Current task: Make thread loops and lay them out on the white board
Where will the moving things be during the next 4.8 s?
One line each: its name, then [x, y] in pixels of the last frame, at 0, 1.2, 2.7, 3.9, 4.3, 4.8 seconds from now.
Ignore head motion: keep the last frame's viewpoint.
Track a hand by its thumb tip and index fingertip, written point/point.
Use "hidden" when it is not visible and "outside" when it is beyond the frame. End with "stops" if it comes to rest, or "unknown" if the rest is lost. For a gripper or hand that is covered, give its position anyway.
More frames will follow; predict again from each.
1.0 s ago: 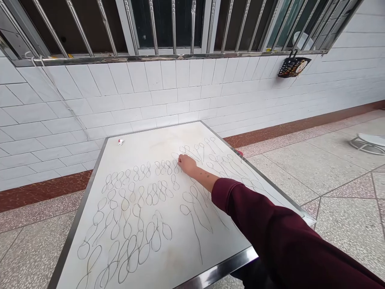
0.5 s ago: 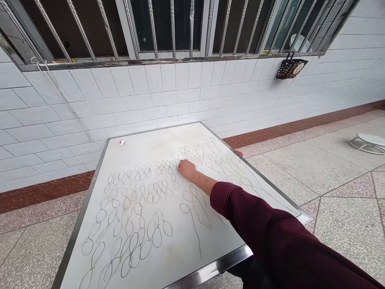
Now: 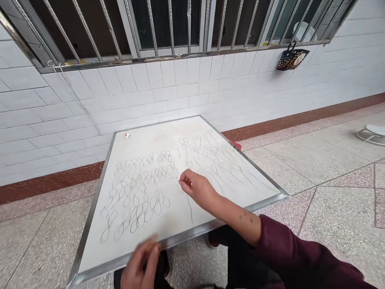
thin looped thread: [176, 178] outside [197, 285] [197, 284] [196, 277] [198, 279]
right hand: [182, 183]/[182, 184] outside/[213, 284] [201, 283]/[198, 285] [202, 278]/[204, 277] [203, 286]/[198, 280] [205, 286]/[197, 278]

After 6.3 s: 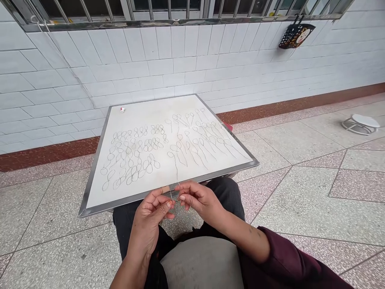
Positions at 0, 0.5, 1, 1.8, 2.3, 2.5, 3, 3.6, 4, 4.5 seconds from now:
left hand: [172, 200]/[171, 188] [175, 202]/[174, 189] [175, 199]/[173, 188] [167, 200]/[162, 190] [174, 203]/[164, 187] [173, 202]/[164, 189] [171, 203]/[163, 191] [174, 204]/[162, 190] [173, 204]/[162, 191] [173, 204]/[164, 194]
right hand: [178, 197]/[174, 190] [176, 201]/[172, 191] [178, 204]/[182, 199] [179, 202]/[183, 200] [178, 201]/[182, 201] [178, 204]/[181, 202] [180, 209]/[175, 211] [173, 205]/[176, 205] [173, 200]/[175, 205] [172, 198]/[175, 200]

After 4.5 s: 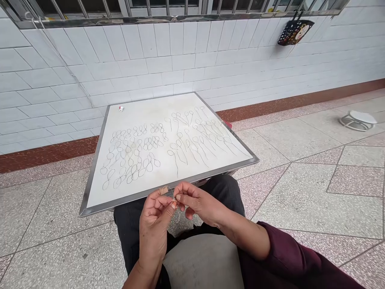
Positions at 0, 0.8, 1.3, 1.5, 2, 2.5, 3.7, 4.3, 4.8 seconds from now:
thin looped thread: [174, 201] [165, 207] [164, 198] [165, 198] [161, 200] [161, 200] [161, 199] [153, 202] [154, 196]
left hand: [175, 202]/[166, 192] [163, 197]/[152, 186] [159, 195]/[148, 184] [159, 195]/[149, 185] [156, 194]/[146, 186] [158, 197]/[147, 186] [161, 196]/[149, 183] [151, 196]/[136, 182] [153, 196]/[138, 183]
right hand: [174, 196]/[176, 198] [166, 224]/[168, 221] [166, 219]/[161, 208] [169, 210]/[162, 211] [168, 211]/[161, 222] [171, 214]/[163, 217] [172, 209]/[168, 210] [170, 214]/[171, 221] [168, 212]/[169, 219]

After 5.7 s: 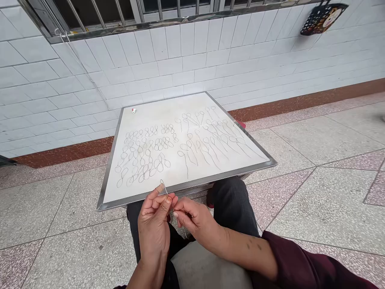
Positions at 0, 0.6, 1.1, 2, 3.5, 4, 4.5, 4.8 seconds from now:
thin looped thread: [168, 199] [164, 203] [180, 210] [183, 213] [184, 238] [185, 237] [186, 236] [186, 233]
left hand: [169, 197]/[161, 186] [167, 198]/[157, 184] [186, 211]/[176, 188] [190, 214]/[182, 194] [195, 224]/[189, 202] [196, 225]/[189, 203] [198, 226]/[190, 215] [196, 222]/[189, 204]
right hand: [174, 214]/[176, 220] [175, 225]/[174, 223] [187, 198]/[185, 208] [189, 199]/[189, 203] unknown

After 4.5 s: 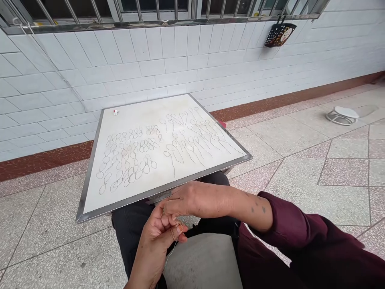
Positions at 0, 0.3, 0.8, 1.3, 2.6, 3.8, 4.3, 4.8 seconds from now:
thin looped thread: [174, 234] [173, 232] [173, 232] [167, 220] [172, 216] [168, 217] [168, 216] [159, 208]
left hand: [185, 223]/[178, 213] [183, 219]/[176, 203] [183, 220]/[177, 206] [175, 213]/[165, 193] [168, 208]/[166, 194] [172, 209]/[166, 197] [171, 208]/[163, 193] [155, 191]/[146, 181]
right hand: [176, 215]/[174, 226] [173, 215]/[173, 219] [173, 214]/[165, 214] [171, 204]/[166, 202] [170, 206]/[168, 202] [166, 204]/[169, 206] [166, 206]/[168, 203] [157, 220]/[160, 224]

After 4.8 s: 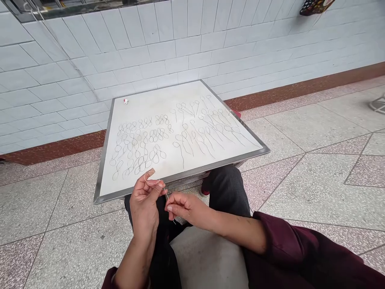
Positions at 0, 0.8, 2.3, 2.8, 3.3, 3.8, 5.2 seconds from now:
thin looped thread: [167, 197] [157, 194] [175, 194] [176, 189] [172, 190] [169, 188] [169, 189]
left hand: [163, 181]/[154, 171] [150, 179]/[140, 171] [177, 186]/[166, 177] [175, 180]/[165, 173] [168, 178]/[158, 170] [165, 176]/[155, 168] [162, 177]/[152, 169]
right hand: [165, 208]/[168, 212] [169, 218]/[164, 223] [183, 211]/[173, 212] [183, 206]/[180, 209] [181, 206]/[180, 212] [180, 206]/[181, 214] [189, 206]/[190, 214]

